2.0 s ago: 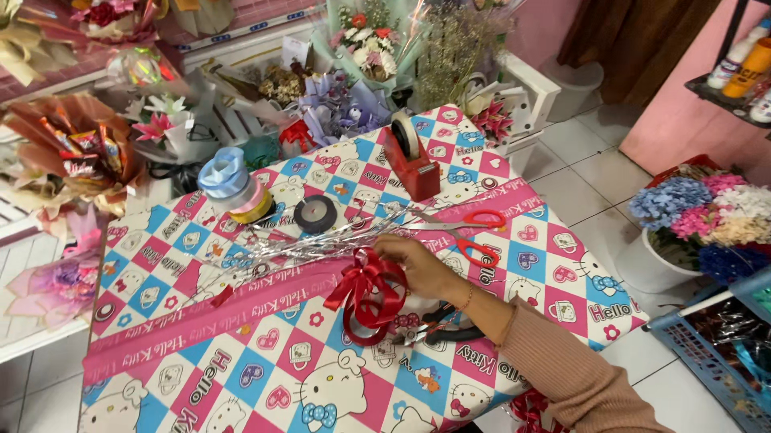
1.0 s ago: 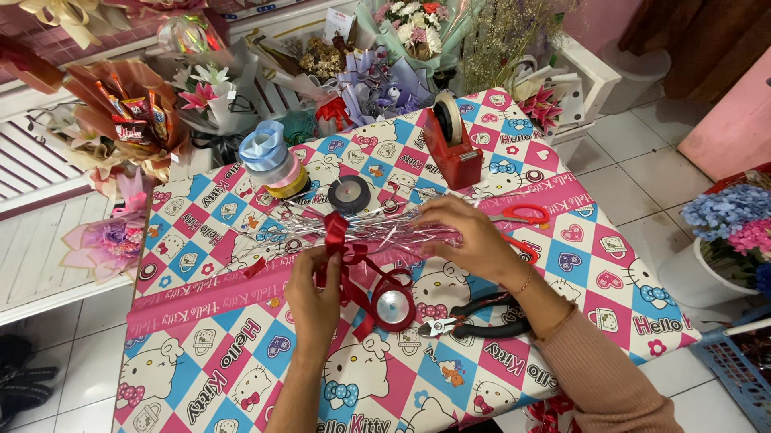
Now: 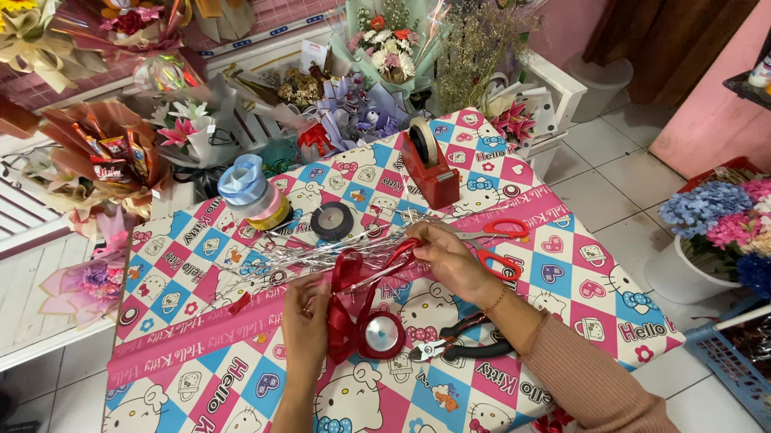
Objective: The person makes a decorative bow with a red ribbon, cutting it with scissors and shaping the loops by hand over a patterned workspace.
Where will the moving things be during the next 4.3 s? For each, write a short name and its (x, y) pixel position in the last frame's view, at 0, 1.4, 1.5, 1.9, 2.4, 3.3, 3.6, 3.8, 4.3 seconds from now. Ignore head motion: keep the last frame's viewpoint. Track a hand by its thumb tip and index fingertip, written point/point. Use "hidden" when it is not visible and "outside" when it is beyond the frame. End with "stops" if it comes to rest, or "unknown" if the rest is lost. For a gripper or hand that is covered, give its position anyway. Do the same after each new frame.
red ribbon bow with silver twist tie: (343, 295) (310, 297) (324, 298) (362, 294) (361, 297) (312, 291) (336, 296) (338, 295) (325, 296)
left hand: (327, 287)/(315, 276) (297, 286)/(290, 268) (310, 290)/(299, 273) (330, 295)/(326, 275) (348, 316)/(307, 272) (306, 307)/(261, 269) (328, 312)/(299, 280) (333, 314)/(302, 278) (319, 308)/(277, 270)
right hand: (417, 252)/(419, 244) (412, 251)/(410, 243) (399, 269)/(387, 253) (398, 268)/(386, 277) (409, 256)/(402, 246) (438, 254)/(447, 243) (389, 301)/(377, 273) (362, 327)/(356, 311) (363, 335)/(347, 337)

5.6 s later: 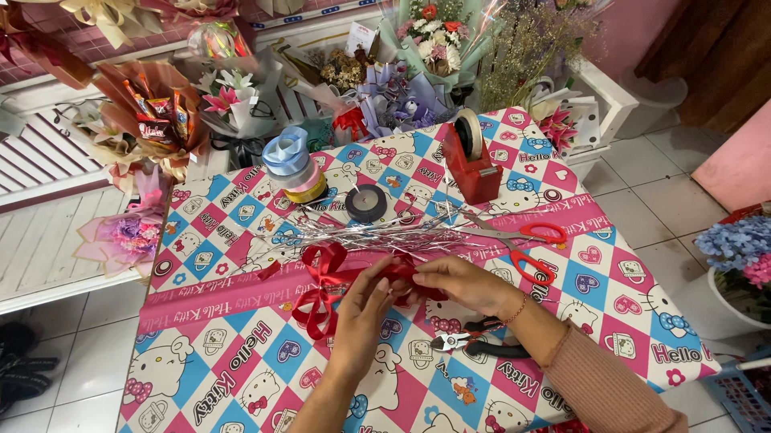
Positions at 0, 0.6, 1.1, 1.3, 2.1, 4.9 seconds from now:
long red satin ribbon: (407, 269) (329, 267) (324, 268) (322, 272) (302, 268) (411, 258)
red-handled scissors: (512, 241) (509, 247) (556, 234) (631, 197) (447, 289) (392, 332)
left hand: (387, 282)/(391, 255) (295, 259)/(305, 245) (302, 261)/(312, 246) (325, 270)/(314, 247) (358, 320)/(355, 265) (351, 287)/(312, 249)
right hand: (414, 278)/(398, 285) (527, 284)/(523, 235) (573, 262)/(561, 228) (625, 239)/(616, 193) (456, 315)/(434, 303) (686, 298)/(687, 293)

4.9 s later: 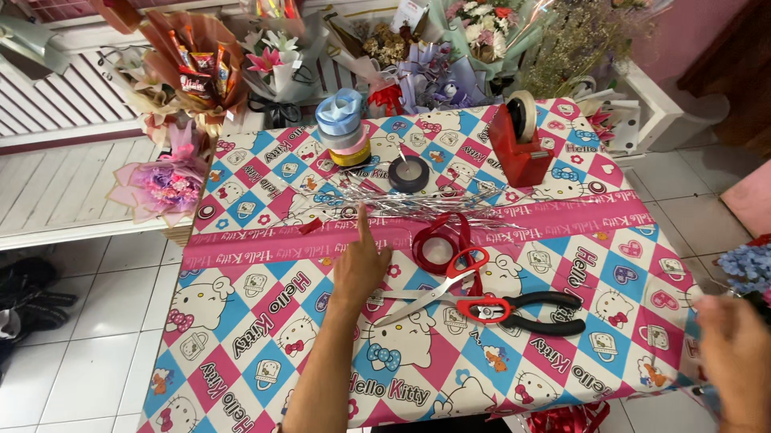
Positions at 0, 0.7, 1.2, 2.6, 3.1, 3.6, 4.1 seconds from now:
red ribbon spool: (436, 249) (436, 249) (436, 249) (412, 255) (404, 246) stops
long red satin ribbon: (458, 229) (458, 229) (454, 220) (445, 240) (419, 232) (427, 237) (401, 308)
left hand: (390, 249)/(356, 208) (405, 231)/(377, 190) (465, 337)/(486, 334) (396, 246)/(403, 220) (396, 231)/(403, 206) (313, 215)/(325, 185) (394, 236)/(397, 234)
right hand: (719, 302)/(720, 299) (620, 276)/(618, 267) (478, 213)/(460, 206) (456, 249)/(458, 244) (451, 241)/(442, 255) (538, 266)/(536, 275) (435, 211)/(420, 217)

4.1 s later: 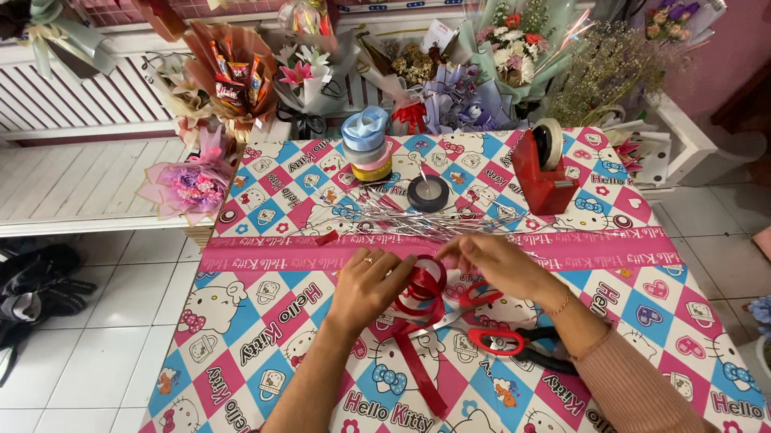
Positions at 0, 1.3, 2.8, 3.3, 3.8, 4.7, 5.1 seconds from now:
red ribbon spool: (424, 277) (406, 289) (409, 279) stops
long red satin ribbon: (413, 337) (487, 222) (443, 324) (430, 229) (450, 235) (437, 215) (438, 248)
left hand: (412, 263)/(415, 261) (407, 283)/(425, 252) (411, 269)/(420, 251) (352, 229)/(354, 225) (286, 242)/(281, 233) (351, 241)/(369, 213) (443, 274)/(423, 217)
right hand: (455, 241)/(439, 244) (535, 198)/(526, 219) (432, 262)/(440, 272) (506, 236)/(506, 267) (661, 208)/(644, 237) (560, 202)/(536, 207) (465, 255)/(445, 246)

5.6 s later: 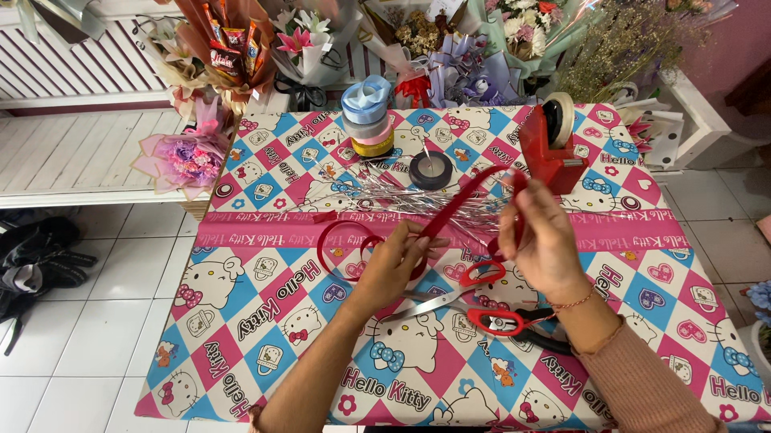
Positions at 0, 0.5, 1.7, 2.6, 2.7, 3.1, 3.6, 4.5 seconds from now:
long red satin ribbon: (458, 202) (441, 230) (443, 235) (439, 239) (437, 240) (430, 238) (421, 251) (407, 248)
left hand: (425, 240)/(438, 230) (443, 258)/(435, 248) (436, 254)/(431, 254) (434, 257)/(436, 247) (435, 258)/(436, 243) (432, 260)/(427, 233) (417, 247)/(398, 227) (405, 248)/(383, 222)
right hand: (529, 196)/(513, 172) (449, 248)/(454, 246) (447, 253)/(442, 244) (446, 254)/(443, 244) (446, 254)/(445, 246) (438, 260)/(441, 253) (439, 260)/(423, 244) (406, 282)/(428, 252)

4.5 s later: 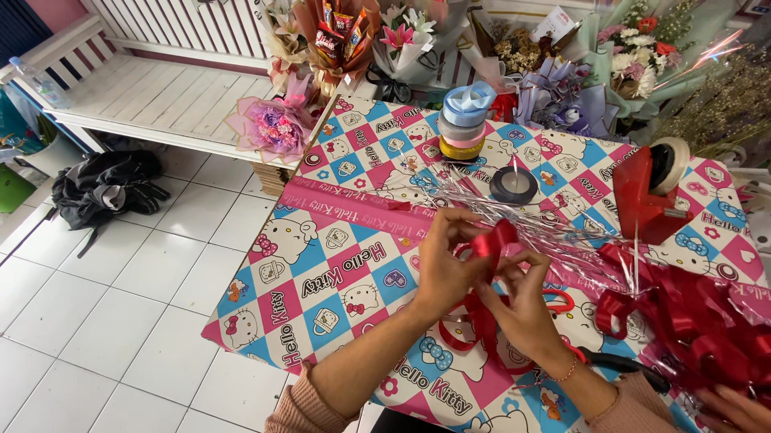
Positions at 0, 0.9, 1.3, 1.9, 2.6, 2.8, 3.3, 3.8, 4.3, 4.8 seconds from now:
long red satin ribbon: (492, 253) (515, 270) (535, 259) (530, 259) (520, 249) (525, 245) (523, 243) (517, 232) (423, 181) (524, 265)
left hand: (491, 252)/(478, 221) (508, 287)/(516, 236) (506, 263)/(515, 216) (524, 270)/(499, 182) (517, 259)/(488, 185) (522, 264)/(486, 191) (521, 256)/(484, 184) (510, 237)/(459, 170) (430, 182)/(372, 141) (517, 272)/(502, 196)
right hand: (480, 286)/(509, 263) (502, 290)/(536, 273) (520, 268)/(530, 260) (514, 262)/(529, 265) (516, 255)/(523, 252) (520, 255)/(528, 252) (518, 256)/(525, 250) (517, 247)/(522, 236) (528, 271)/(523, 259) (536, 267)/(532, 256)

